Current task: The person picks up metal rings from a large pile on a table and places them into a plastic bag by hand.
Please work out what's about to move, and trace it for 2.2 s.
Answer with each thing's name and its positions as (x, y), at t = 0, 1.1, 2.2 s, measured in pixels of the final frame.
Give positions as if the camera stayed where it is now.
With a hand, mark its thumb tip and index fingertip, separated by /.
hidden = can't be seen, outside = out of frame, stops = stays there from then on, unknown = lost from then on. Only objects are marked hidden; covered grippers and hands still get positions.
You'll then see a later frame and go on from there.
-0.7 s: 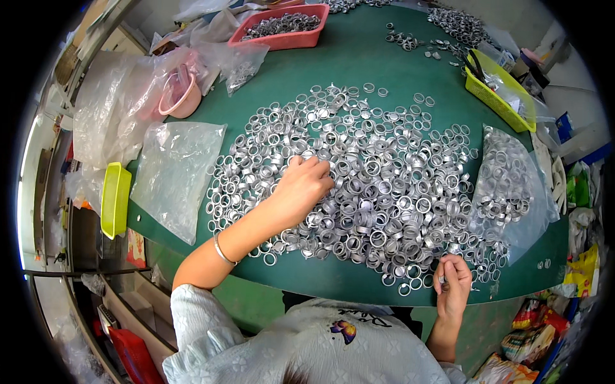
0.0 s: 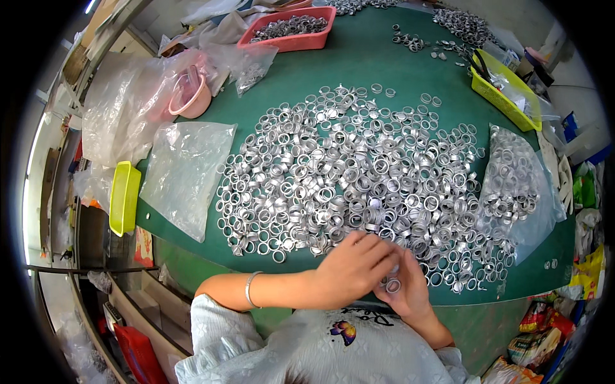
left hand: (371, 272)/(395, 254) (288, 163)/(291, 155) (331, 260)/(350, 242)
right hand: (405, 252)/(382, 250) (401, 262)/(388, 269) (386, 265)/(374, 271)

